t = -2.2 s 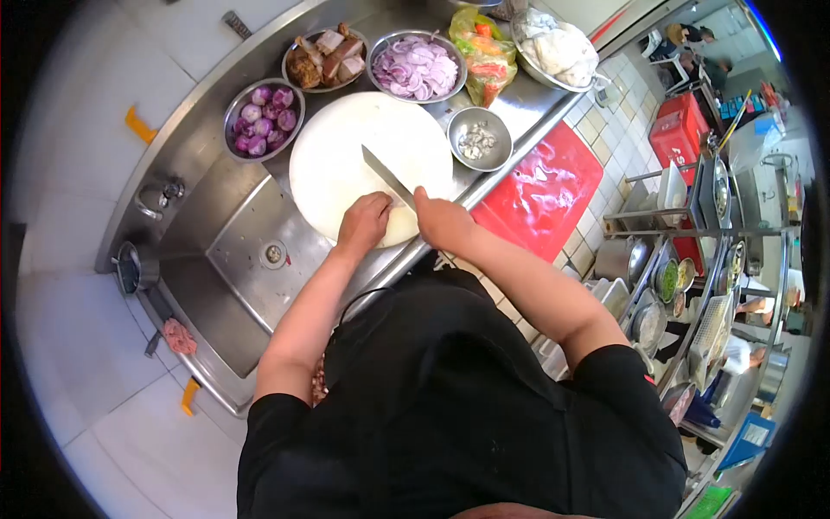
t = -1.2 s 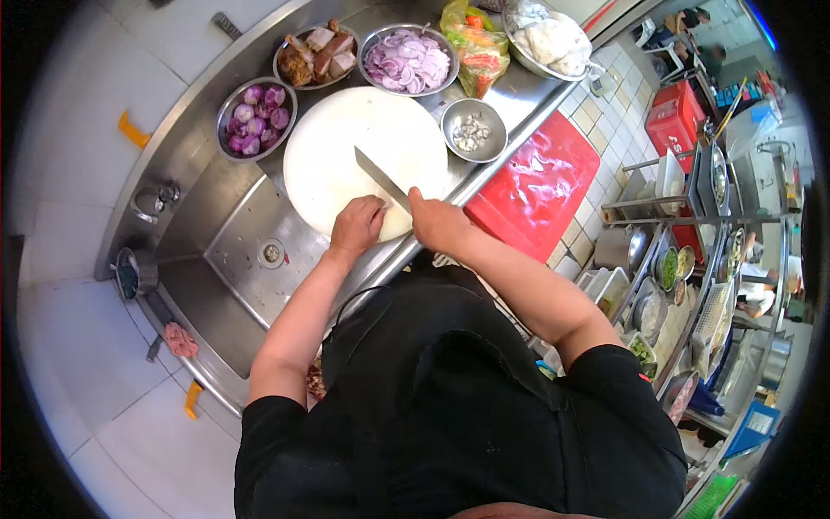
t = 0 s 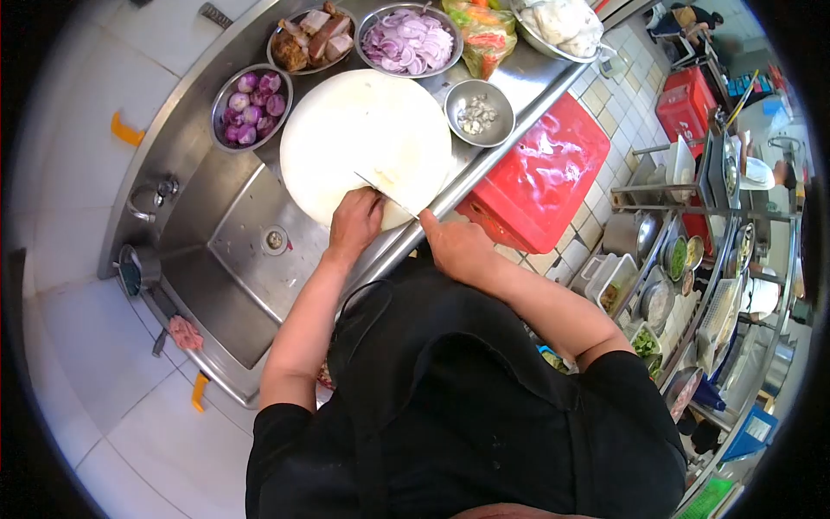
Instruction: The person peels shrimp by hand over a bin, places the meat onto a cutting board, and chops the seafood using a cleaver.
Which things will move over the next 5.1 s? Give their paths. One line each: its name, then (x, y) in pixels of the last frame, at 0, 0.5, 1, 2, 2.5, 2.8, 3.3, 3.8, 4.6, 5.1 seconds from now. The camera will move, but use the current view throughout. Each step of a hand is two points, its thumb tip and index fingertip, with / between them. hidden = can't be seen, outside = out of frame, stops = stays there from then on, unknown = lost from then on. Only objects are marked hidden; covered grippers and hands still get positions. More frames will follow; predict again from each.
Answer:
steel cleaver: (389, 196) (384, 193) (381, 196) (367, 194) (375, 203) (359, 185) (365, 194) (372, 195) (404, 228) (439, 188)
piece of pale pink raw seafood: (384, 197) (383, 202) (383, 201) (378, 204) (377, 204) (373, 206) (374, 209) (373, 202) (377, 176) (377, 189)
left hand: (382, 198)/(379, 191) (376, 205)/(375, 199) (375, 205)/(374, 197) (371, 208)/(367, 203) (369, 212)/(369, 202) (365, 217)/(365, 210) (366, 215)/(366, 209) (371, 207)/(368, 196) (391, 186)/(371, 143) (375, 173)/(342, 148)
right hand: (440, 238)/(437, 225) (431, 235)/(429, 219) (427, 238)/(427, 223) (411, 231)/(409, 216) (420, 241)/(419, 226) (400, 212)/(401, 198) (408, 226)/(409, 213) (413, 228)/(413, 212) (448, 251)/(452, 232) (463, 215)/(466, 211)

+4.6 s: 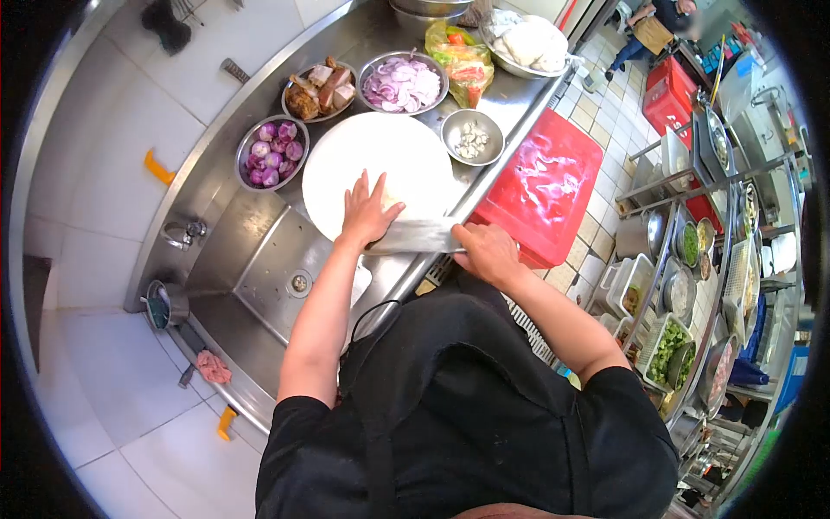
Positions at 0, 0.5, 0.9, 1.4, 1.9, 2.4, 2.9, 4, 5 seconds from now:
steel cleaver: (418, 236) (445, 203) (401, 213) (541, 143) (549, 175) (556, 149) (587, 165) (445, 165) (408, 188)
piece of pale pink raw seafood: (390, 204) (391, 216) (376, 208) (472, 146) stops
piece of pale pink raw seafood: hidden hidden hidden hidden hidden hidden outside (396, 211) (401, 214)
left hand: (403, 205)/(381, 171) (387, 197)/(357, 179) (389, 186)/(372, 179) (474, 116)/(472, 115) (370, 209)/(370, 200) (417, 23)/(410, 17) outside (399, 215)/(389, 198) (397, 216)/(399, 210)
right hand: (459, 252)/(460, 233) (470, 224)/(473, 222) (420, 232)/(425, 231) (549, 171)/(546, 175) (558, 204)/(555, 211) (573, 176)/(573, 181) (598, 189)/(599, 193) (483, 183)/(481, 176) (449, 210)/(446, 200)

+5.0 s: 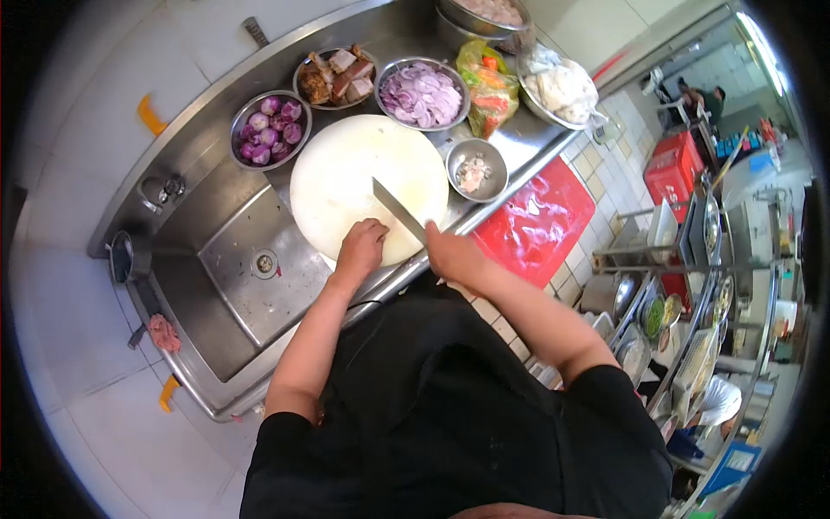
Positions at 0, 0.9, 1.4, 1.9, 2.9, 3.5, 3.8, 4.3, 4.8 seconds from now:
steel cleaver: (401, 211) (397, 231) (392, 223) (392, 228) (392, 236) (413, 242) (444, 224) (417, 235) (572, 194)
piece of pale pink raw seafood: (386, 234) (379, 240) (381, 242) (383, 240) (374, 240) (361, 218) (377, 229) (401, 209) (504, 161)
left hand: (382, 234)/(385, 228) (371, 238)/(380, 234) (377, 238)/(383, 235) (376, 235)/(383, 231) (375, 235)/(376, 230) (365, 213)/(363, 204) (369, 210)/(364, 201) (393, 203)/(389, 175) (500, 148)/(504, 138)
right hand: (437, 245)/(437, 233) (427, 273)/(429, 259) (422, 260)/(423, 246) (418, 271)/(421, 256) (422, 271)/(423, 259) (449, 269)/(449, 253) (464, 258)/(468, 250) (439, 256)/(438, 251) (581, 227)/(579, 227)

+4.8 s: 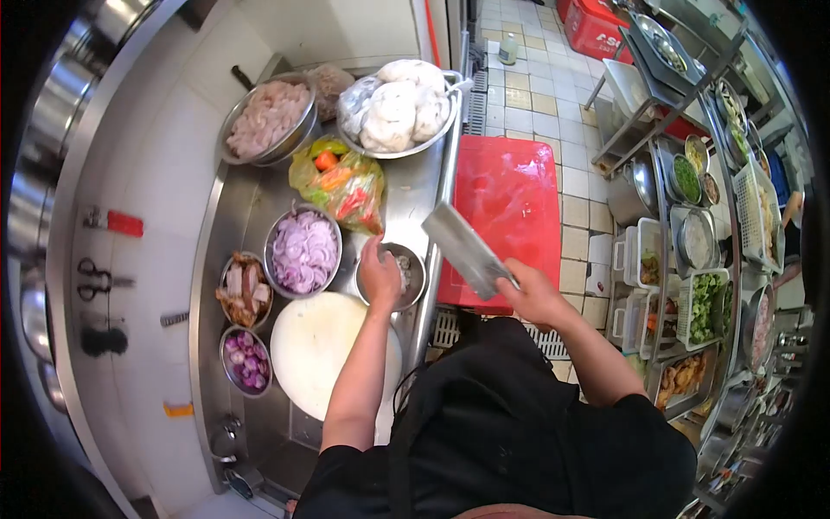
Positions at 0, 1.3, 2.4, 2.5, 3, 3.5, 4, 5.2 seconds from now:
steel cleaver: (467, 250) (510, 224) (510, 235) (511, 239) (515, 243) (512, 242) (467, 243) (361, 369)
handful of white raw seafood: hidden hidden hidden hidden (400, 93) (366, 71) (324, 326) (326, 381)
left hand: (383, 250)/(381, 235) (410, 116)/(407, 114) (408, 110)/(405, 84) (410, 109)/(406, 89) (400, 88)/(397, 86) (367, 72)/(372, 70) (323, 327)/(325, 320) (361, 376)/(360, 371)
right hand: (499, 279)/(502, 273) (538, 251)/(541, 252) (538, 260)/(541, 261) (537, 263)/(540, 264) (542, 267)/(544, 269) (540, 267)/(540, 266) (503, 260)/(505, 260) (405, 377)/(402, 371)

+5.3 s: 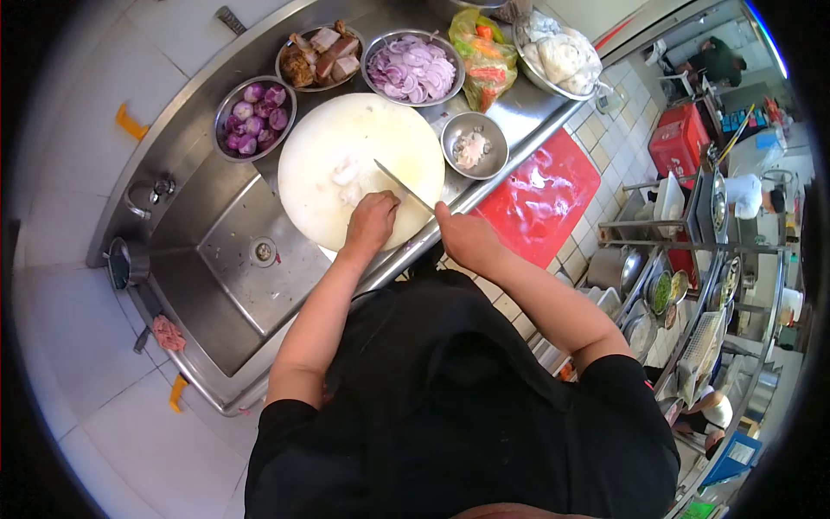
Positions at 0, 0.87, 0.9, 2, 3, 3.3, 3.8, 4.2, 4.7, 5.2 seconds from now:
steel cleaver: (406, 188) (393, 180) (394, 180) (392, 197) (388, 199) (391, 208) (390, 207) (390, 216) stops
handful of white raw seafood: (350, 183) (352, 185) (353, 184) (353, 189) (354, 191) (355, 194) (357, 192) (359, 193) (360, 195) (365, 203)
left hand: (395, 203)/(396, 197) (394, 209)/(395, 201) (393, 210)/(394, 202) (387, 214)/(385, 208) (380, 215)/(377, 206) (378, 213)/(378, 208) (380, 213)/(378, 210) (368, 208)/(368, 205) (361, 210)/(365, 201) (370, 216)/(367, 209)
right hand: (449, 222)/(449, 214) (432, 215)/(433, 202) (428, 209)/(430, 196) (426, 233)/(427, 222) (424, 242)/(424, 223) (425, 253)/(426, 242) (421, 250)/(421, 237) (417, 258)/(420, 246) (421, 266)/(422, 248) (422, 253)/(423, 242)

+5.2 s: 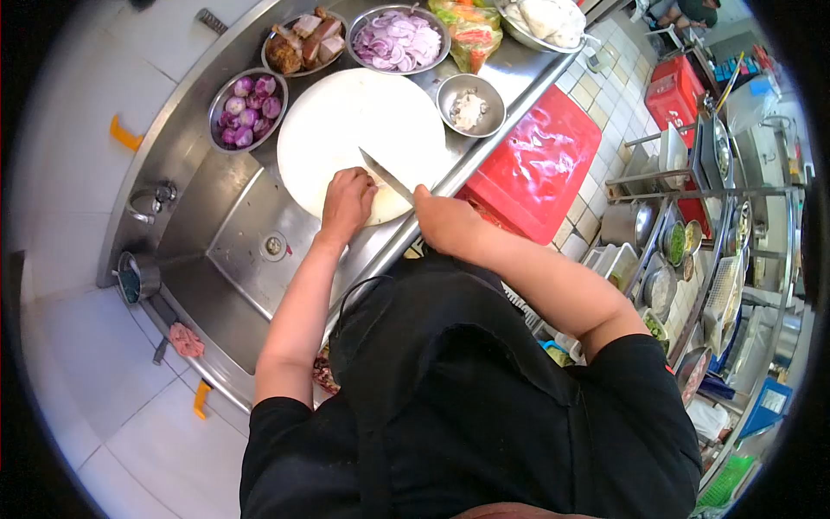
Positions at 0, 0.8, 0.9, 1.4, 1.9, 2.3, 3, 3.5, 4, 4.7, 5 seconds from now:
steel cleaver: (388, 178) (389, 182) (386, 181) (374, 167) (377, 177) (377, 184) (380, 186) (382, 186) (379, 183) (383, 184) (382, 174)
handful of white raw seafood: (367, 173) (371, 182) (373, 183) (373, 184) (365, 190) (373, 190) (367, 192) (372, 192) (368, 188) (375, 183) (379, 188)
right hand: (431, 212)/(430, 202) (428, 219)/(428, 208) (427, 218)/(428, 207) (416, 199)/(414, 184) (419, 210)/(418, 193) (419, 227)/(418, 214) (420, 222)/(419, 208) (422, 217)/(423, 206) (420, 217)/(418, 204) (424, 221)/(425, 211) (422, 204)/(420, 191)

